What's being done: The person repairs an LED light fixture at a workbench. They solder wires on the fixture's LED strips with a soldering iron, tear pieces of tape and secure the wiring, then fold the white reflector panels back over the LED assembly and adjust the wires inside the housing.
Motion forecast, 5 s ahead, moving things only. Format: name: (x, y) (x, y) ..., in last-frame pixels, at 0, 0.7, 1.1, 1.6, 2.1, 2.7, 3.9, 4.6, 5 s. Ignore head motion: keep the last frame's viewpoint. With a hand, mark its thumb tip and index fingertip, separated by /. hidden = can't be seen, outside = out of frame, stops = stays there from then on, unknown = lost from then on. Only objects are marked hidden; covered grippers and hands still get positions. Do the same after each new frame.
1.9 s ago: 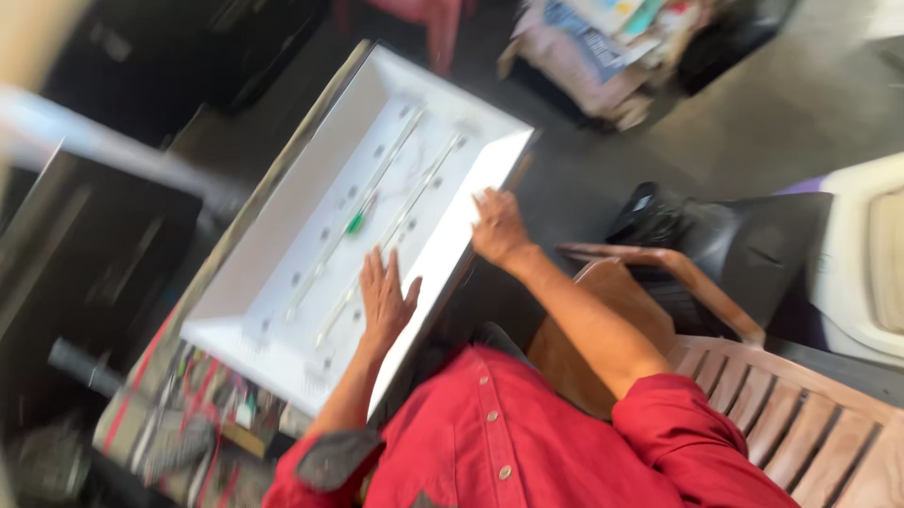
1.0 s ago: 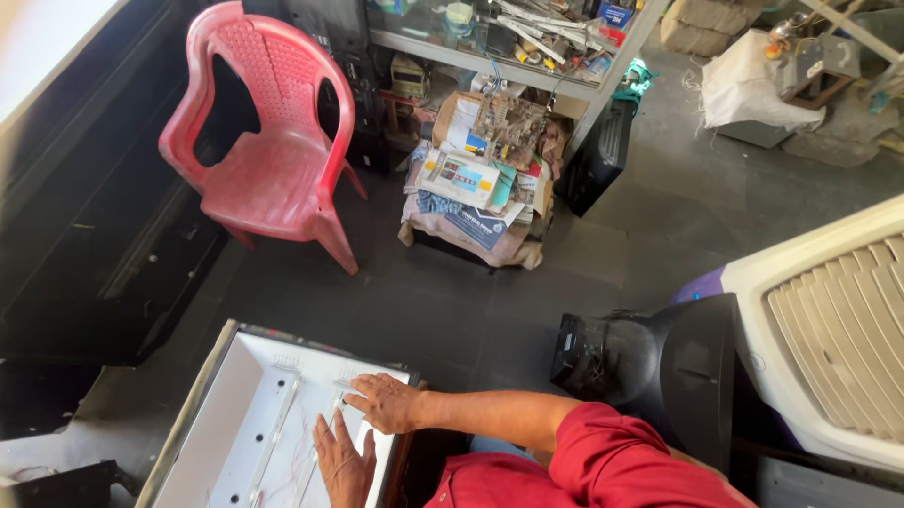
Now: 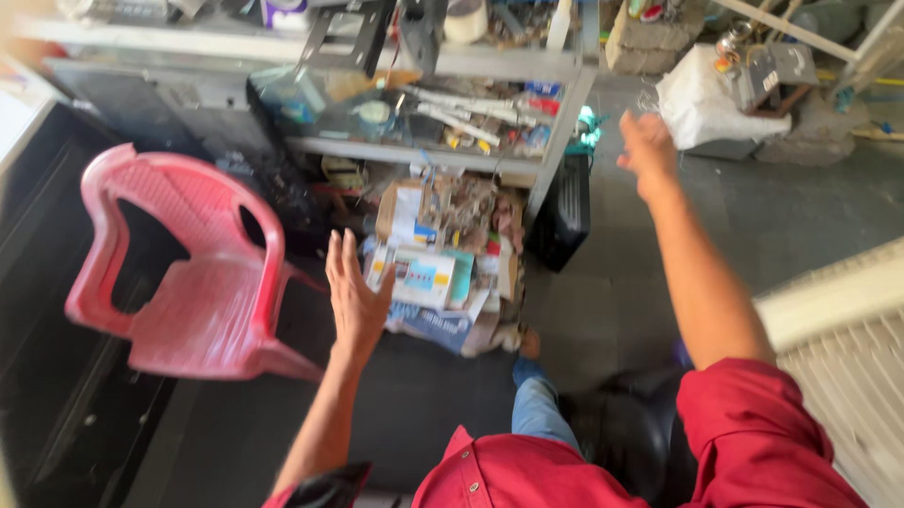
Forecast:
roll of tape: (466, 20) (466, 20) (466, 20) (466, 20) (466, 20) outside (463, 14) (236, 234) (159, 226)
black monitor stand: (381, 28) outside outside outside outside outside outside outside hidden
left hand: (392, 268)/(346, 232) (426, 63)/(374, 48) (411, 41)/(368, 27) (400, 2)/outside outside outside (432, 71)/(407, 70) (215, 231)/(220, 218) (133, 227)/(138, 210)
right hand: (625, 114)/(634, 125) outside outside outside (527, 9)/outside outside (486, 18)/(487, 27) (250, 95)/(253, 77) outside

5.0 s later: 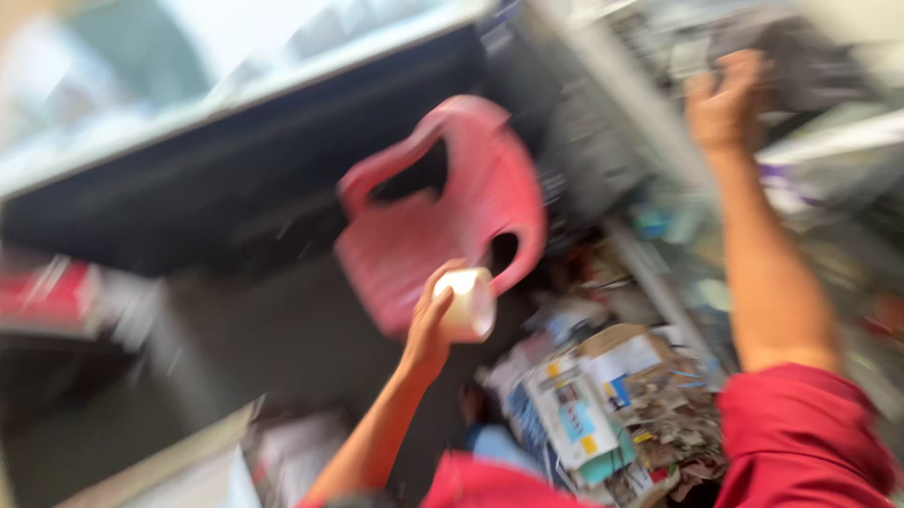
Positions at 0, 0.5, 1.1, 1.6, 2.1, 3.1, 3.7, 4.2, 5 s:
roll of tape: (465, 305) (307, 437) outside outside outside outside outside outside outside
left hand: (447, 284)/(460, 257) (309, 426)/(299, 408) outside outside outside outside outside outside outside
right hand: (699, 77)/(731, 52) (332, 392)/(319, 406) outside outside outside outside outside outside outside

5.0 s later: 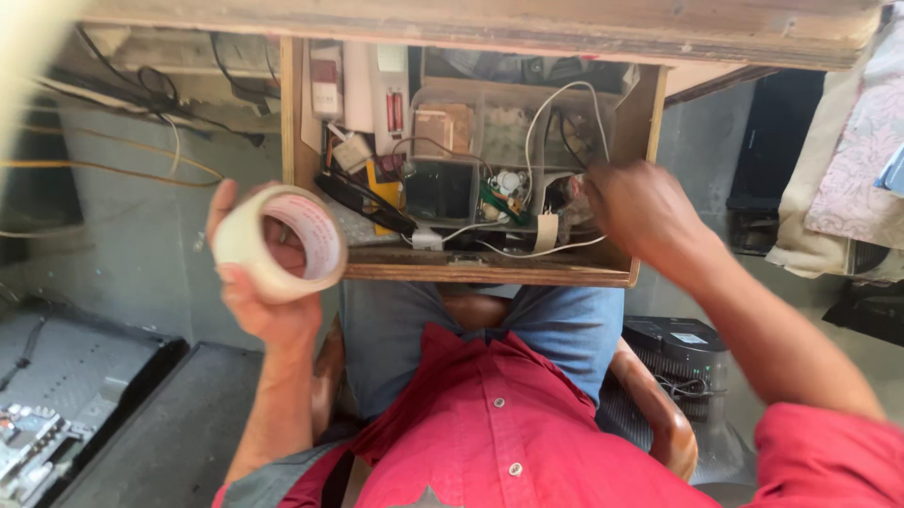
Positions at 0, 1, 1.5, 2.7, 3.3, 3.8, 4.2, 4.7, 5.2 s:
roll of tape: (281, 244) (253, 250) outside hidden hidden outside stops
wooden drawer with red front: (473, 167) (473, 167) (473, 167) (481, 56) (472, 46) stops
small red and white solder packet: hidden hidden (585, 175) hidden outside outside outside hidden hidden
left hand: (220, 271)/(228, 190) (217, 270)/(199, 171) outside outside unknown
right hand: (591, 196)/(595, 199) (579, 168)/(577, 160) (616, 156)/(571, 150) (450, 55)/(452, 84) outside outside outside outside outside

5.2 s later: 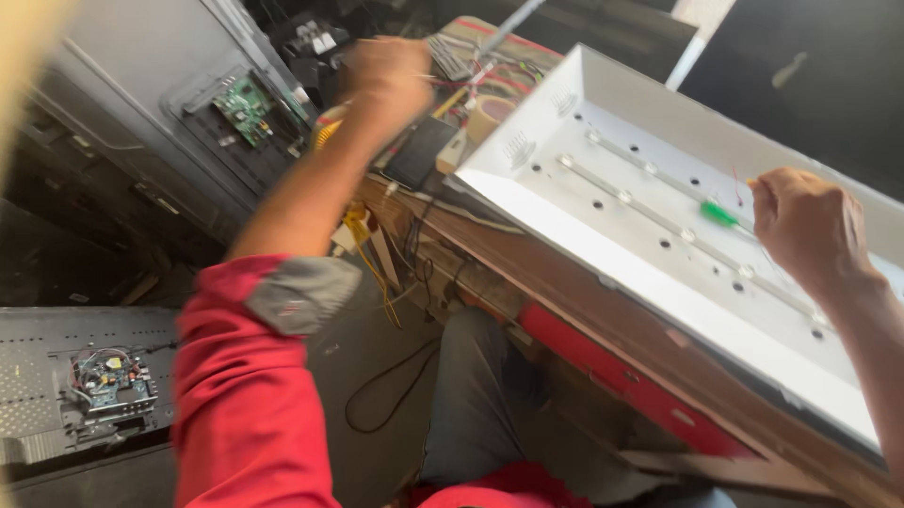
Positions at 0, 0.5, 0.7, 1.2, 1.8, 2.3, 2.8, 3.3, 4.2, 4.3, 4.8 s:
small red and white solder packet: hidden hidden hidden hidden (764, 169) (746, 188) (743, 198) (734, 192) (730, 190) stops
yellow soldering iron: (328, 130) (323, 114) (271, 74) outside outside outside outside outside (874, 265) stops
left hand: (427, 84)/(421, 66) (313, 123)/(309, 129) (289, 117)/(294, 116) outside (810, 162)/(795, 163) (779, 192)/(775, 191) (771, 200)/(770, 198) (764, 188)/(760, 188) stops
right hand: (753, 186)/(762, 195) (797, 233)/(810, 239) (795, 219)/(808, 209) outside outside outside outside (902, 259)/(902, 245) (857, 265)/(869, 247) stops

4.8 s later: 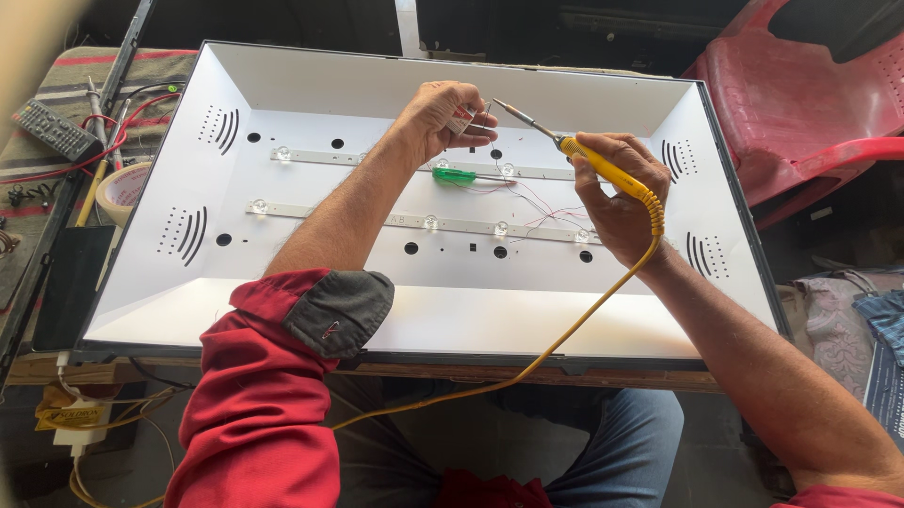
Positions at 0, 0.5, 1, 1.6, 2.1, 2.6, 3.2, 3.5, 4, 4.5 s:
yellow soldering iron: (586, 155) (587, 156) (582, 160) (583, 163) (580, 167) stops
right hand: (575, 162)/(577, 138) (573, 162)/(576, 139) (571, 165)/(573, 142) (571, 168)/(574, 144) (567, 172)/(569, 148) (566, 172)/(567, 149) stops

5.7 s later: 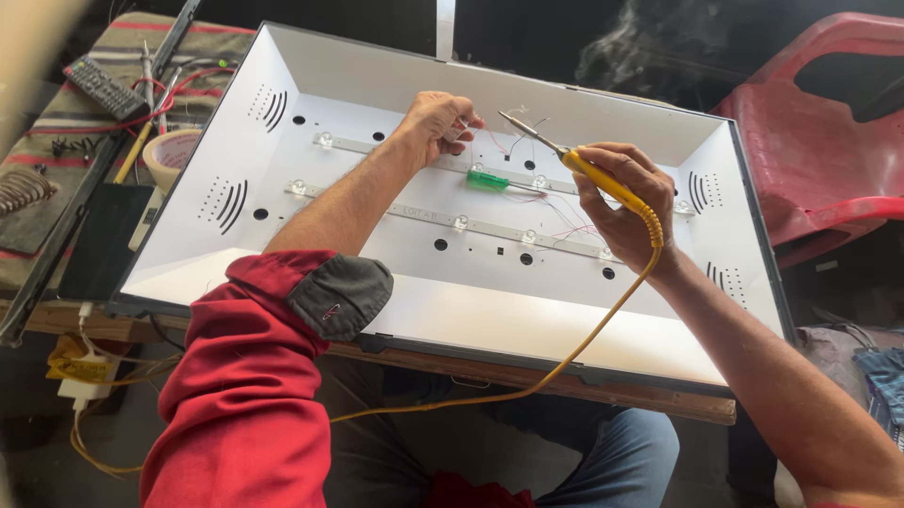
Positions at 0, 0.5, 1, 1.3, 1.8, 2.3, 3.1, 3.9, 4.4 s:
small red and white solder packet: (455, 130) (457, 131) (457, 130) (457, 130) (457, 131) (458, 130) (457, 131) (459, 131) (424, 111)
yellow soldering iron: (589, 172) (569, 159) (567, 161) (566, 163) (566, 163) (566, 163) (568, 163) (568, 161) (590, 145)
left hand: (470, 119)/(473, 116) (475, 118)/(477, 116) (476, 118)/(478, 115) (477, 118)/(477, 115) (477, 118)/(478, 115) (477, 119)/(478, 115) (477, 121)/(478, 117) (478, 120)/(479, 116) (436, 87)/(435, 90)
right hand: (575, 177)/(576, 154) (555, 164)/(553, 144) (552, 168)/(552, 147) (551, 169)/(551, 149) (553, 169)/(551, 149) (551, 171)/(551, 150) (554, 170)/(552, 150) (555, 168)/(553, 147) (572, 144)/(577, 126)

